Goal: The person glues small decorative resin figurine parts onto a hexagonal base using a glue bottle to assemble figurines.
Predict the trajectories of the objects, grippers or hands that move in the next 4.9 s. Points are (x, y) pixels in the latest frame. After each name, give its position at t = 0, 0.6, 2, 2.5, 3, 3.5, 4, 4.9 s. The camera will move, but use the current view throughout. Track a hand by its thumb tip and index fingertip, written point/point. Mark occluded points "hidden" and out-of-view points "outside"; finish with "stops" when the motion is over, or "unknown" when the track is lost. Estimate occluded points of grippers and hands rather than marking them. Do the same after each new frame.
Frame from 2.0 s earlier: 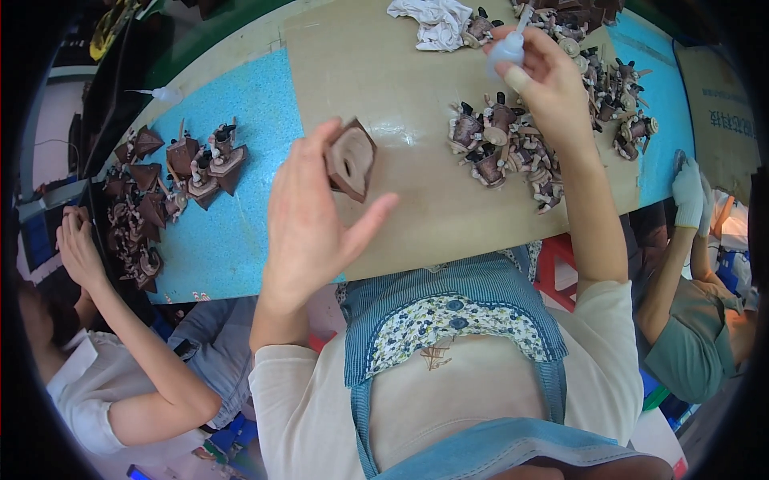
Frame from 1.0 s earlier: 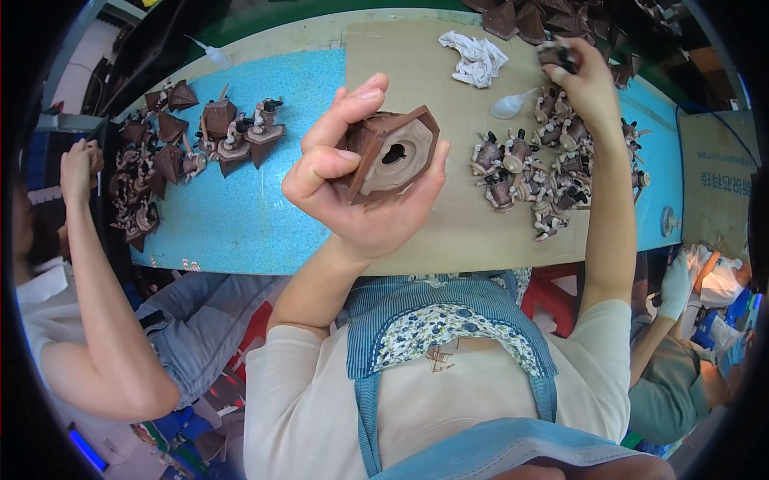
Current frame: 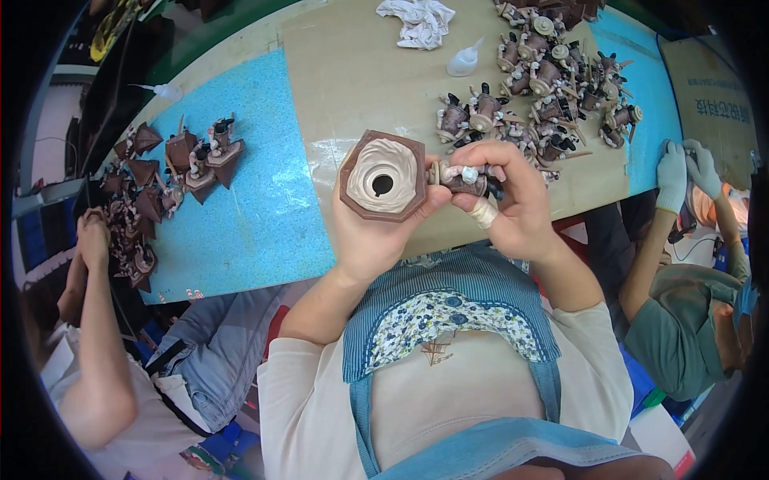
translucent glue bottle: (464, 61) (464, 61) (465, 64) (523, 62) (515, 119) (545, 147) (528, 207) (535, 150)
brown hexagonal base: (382, 178) (447, 206) (235, 139) stops
small resin figurine: (466, 179) (485, 216) (259, 109) stops
brown hexagonal base: hidden hidden hidden outside (391, 155) (412, 174) (434, 196) (420, 193)
left hand: (444, 193)/(401, 149) (472, 251)/(460, 165) (422, 23)/outside (440, 18)/outside (398, 182)/(367, 137) (452, 209)/(413, 137) (476, 242)/(443, 159) (464, 230)/(428, 163)
right hand: (456, 201)/(462, 161) (483, 232)/(470, 200) (467, 77)/(468, 36) (506, 67)/(511, 31) (503, 131)/(506, 96) (531, 164)/(542, 117) (524, 220)/(524, 184) (527, 166)/(534, 125)

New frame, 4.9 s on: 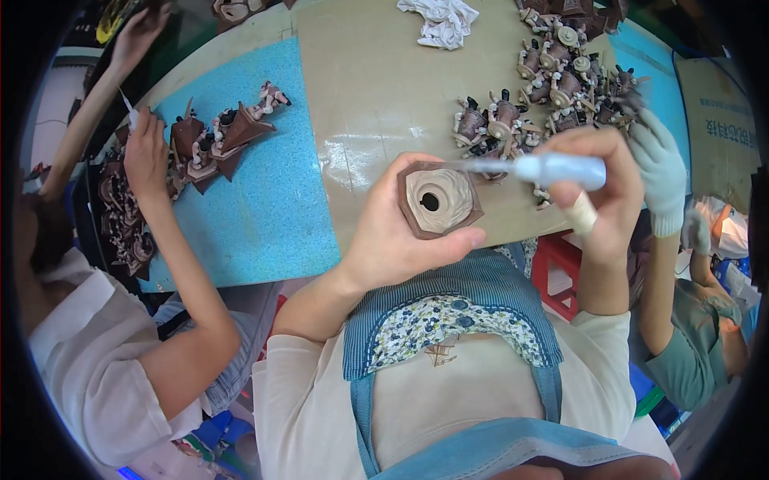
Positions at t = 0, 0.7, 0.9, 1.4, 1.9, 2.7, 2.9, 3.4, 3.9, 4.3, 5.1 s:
translucent glue bottle: (562, 170) (499, 54) (496, 53) (496, 53) (496, 53) (496, 53) (496, 53) (496, 53) (496, 53) (496, 53) (492, 60)
brown hexagonal base: (437, 199) (396, 143) (393, 148) (372, 158) (326, 140) (440, 163) (430, 189) (477, 204) (482, 228) (471, 209) (345, 167)
small resin figurine: (502, 116) (502, 116) (502, 116) (516, 121) (526, 124) (521, 182) (510, 184) (524, 212) (513, 240) (496, 192) (277, 111)
left hand: (481, 240)/(447, 168) (418, 182)/(378, 99) (418, 176)/(375, 113) (426, 141)/(315, 169) (433, 97)/(234, 179) (495, 227)/(448, 123) (501, 223)/(445, 137) (501, 249)/(494, 169) (503, 269)/(501, 185) (500, 267)/(498, 173) outside
right hand: (549, 183)/(560, 141) (509, 66)/(516, 38) (510, 109)/(514, 77) (505, 131)/(509, 103) (517, 137)/(527, 105) (507, 207)/(520, 171) (504, 211)/(506, 172) (514, 226)/(521, 204) (508, 254)/(513, 233) (521, 204)/(488, 174) (492, 74)/(496, 49)

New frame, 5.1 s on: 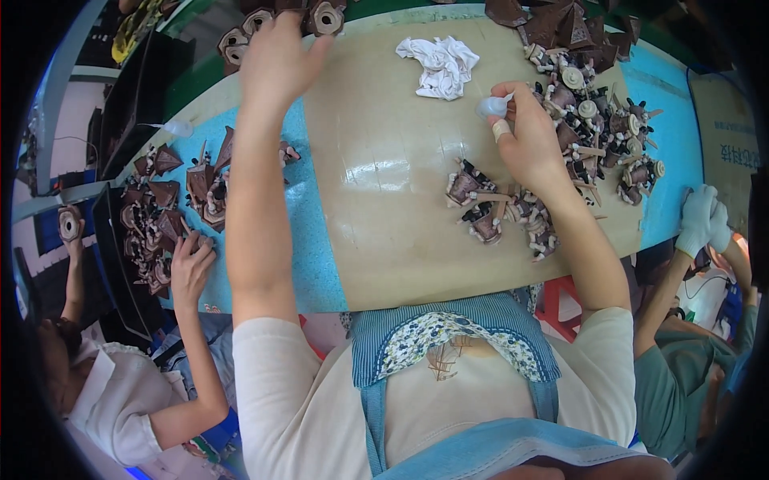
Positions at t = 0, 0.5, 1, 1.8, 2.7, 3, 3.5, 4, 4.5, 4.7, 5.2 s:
translucent glue bottle: (493, 107) (536, 127) (541, 223) (508, 307) (486, 111) (474, 111) stops
brown hexagonal base: (346, 225) (284, 202) stops
brown hexagonal base: hidden (389, 166) (415, 239) (435, 271) (369, 226) (349, 222) (341, 245) (343, 221) (405, 250) (397, 228) (394, 236)
small resin figurine: (464, 185) (464, 185) (464, 185) (464, 185) (464, 185) (464, 185) (464, 188) (479, 184) (473, 261) (477, 249) (476, 250)
left hand: (323, 42)/(288, 23) (369, 159)/(371, 137) (411, 247)/(420, 207) (458, 327)/(451, 238) (402, 266)/(362, 196) (387, 242)/(316, 199) (402, 226)/(287, 261) (407, 248)/(286, 219) (456, 279)/(417, 211) (456, 260)/(418, 210) (455, 262)/(427, 219)
right hand: (493, 120)/(498, 93) (527, 127)/(525, 99) (533, 236)/(543, 191) (508, 308)/(510, 293) (482, 122)/(483, 92) (484, 123)/(496, 93) (470, 190)/(470, 155) (475, 192)/(479, 158) (487, 250)/(462, 251) (462, 261)/(470, 228) (462, 258)/(470, 229)

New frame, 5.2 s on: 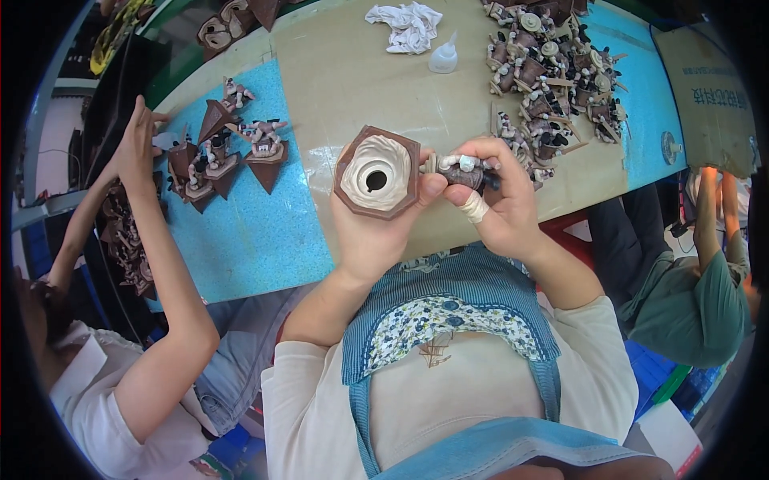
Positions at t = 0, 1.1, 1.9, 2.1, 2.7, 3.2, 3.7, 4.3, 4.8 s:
translucent glue bottle: (443, 58) (443, 58) (443, 58) (443, 58) (446, 65) (501, 95) (511, 151) (500, 208) (489, 216)
brown hexagonal base: (377, 174) (454, 198) (439, 199) (341, 136) (293, 101) stops
small resin figurine: (463, 173) (486, 209) (448, 186) (360, 107) (323, 87) (299, 76) stops
brown hexagonal base: hidden hidden hidden hidden hidden (373, 137) (389, 175) (421, 200) (422, 203)
left hand: (443, 190)/(409, 150) (473, 244)/(462, 161) (442, 238)/(461, 163) (368, 168)/(336, 97) (283, 5)/outside (384, 157)/(376, 124) (416, 184)/(390, 153) (465, 245)/(427, 160) (466, 247)/(429, 165)
right hand: (450, 186)/(454, 158) (488, 217)/(480, 194) (478, 184)/(443, 167) (488, 112)/(480, 58) (445, 80)/(442, 59) (493, 102)/(486, 75) (501, 164)/(501, 131) (509, 220)/(503, 190) (506, 233)/(499, 199)

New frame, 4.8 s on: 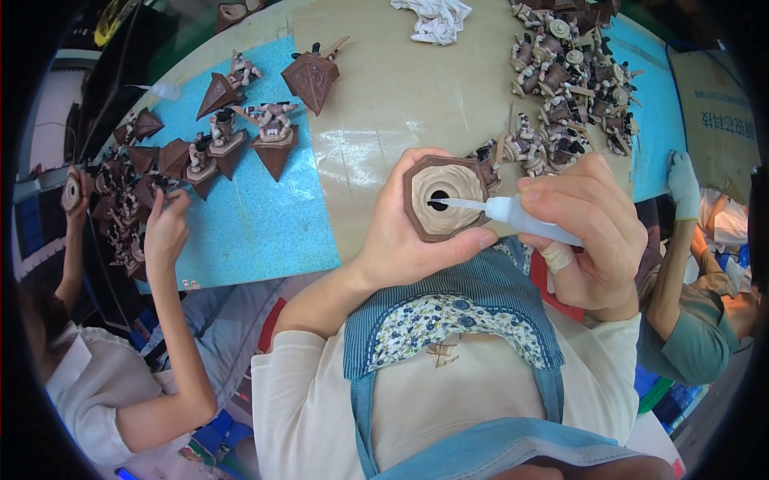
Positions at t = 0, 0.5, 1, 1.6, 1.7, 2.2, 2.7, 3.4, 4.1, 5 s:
translucent glue bottle: (532, 220) (547, 133) (473, 69) stops
brown hexagonal base: (445, 198) (428, 189) (377, 144) (373, 159) (369, 159) (414, 156) (416, 178) (415, 163) (471, 194) (393, 174)
small resin figurine: (488, 166) (488, 166) (488, 166) (475, 160) (485, 154) (484, 164) (496, 171) (514, 158) (499, 206) (422, 162)
left hand: (486, 247)/(454, 159) (465, 227)/(429, 159) (398, 179)/(361, 89) (438, 152)/(322, 166) (430, 146)/(296, 162) (472, 205)/(412, 113) (480, 202)/(440, 141) (474, 225)/(428, 133) (502, 231)/(478, 151) (412, 217)/(407, 139)
right hand: (534, 237)/(534, 202) (540, 141)/(557, 118) (481, 89)/(481, 58) (480, 173)/(469, 145) (483, 166)/(479, 139) (498, 154)/(475, 152) (495, 181)/(484, 149) (500, 179)/(501, 131) (496, 215)/(501, 196) (522, 142)/(506, 98)

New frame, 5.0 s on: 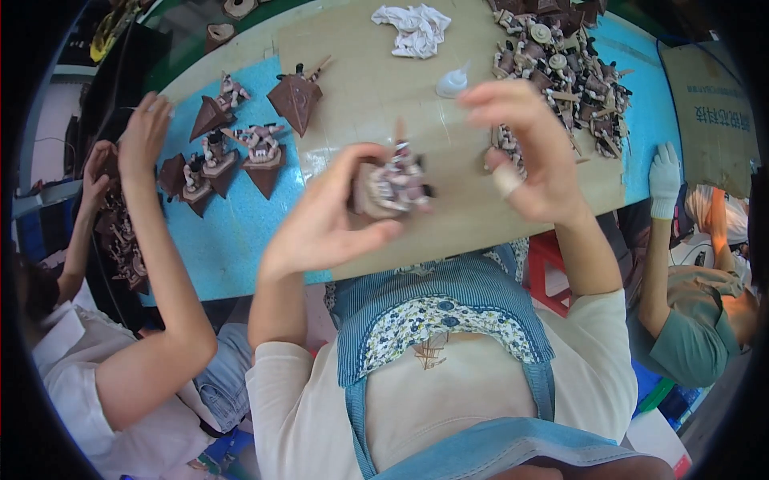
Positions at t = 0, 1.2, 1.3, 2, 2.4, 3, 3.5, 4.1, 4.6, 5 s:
translucent glue bottle: (452, 83) (520, 156) (520, 166) (496, 224) (493, 220) (483, 108) (472, 109) stops
brown hexagonal base: (375, 192) (270, 150) stops
small resin figurine: (402, 180) (308, 141) stops
brown hexagonal base: hidden (407, 178) (409, 183) (417, 212) (415, 211) (390, 196) (388, 177) (327, 193) (343, 172) (415, 204)
small resin figurine: hidden hidden hidden (501, 158) (501, 158) (501, 158) (501, 158) (497, 175) (494, 164) (493, 215)
left hand: (393, 235)/(386, 159) (427, 197)/(411, 140) (437, 211)/(416, 145) (454, 260)/(423, 173) (453, 258)/(423, 173) (410, 231)/(386, 158) (393, 193)/(388, 138) (399, 168)/(278, 189) (411, 205)/(305, 133) (469, 246)/(423, 145)
right hand: (498, 158)/(476, 117) (514, 172)/(514, 126) (510, 182)/(512, 135) (506, 233)/(500, 204) (490, 238)/(496, 200) (478, 120)/(470, 91) (513, 153)/(503, 126) (518, 178)/(497, 154) (501, 176)/(491, 148) (478, 224)/(479, 195)

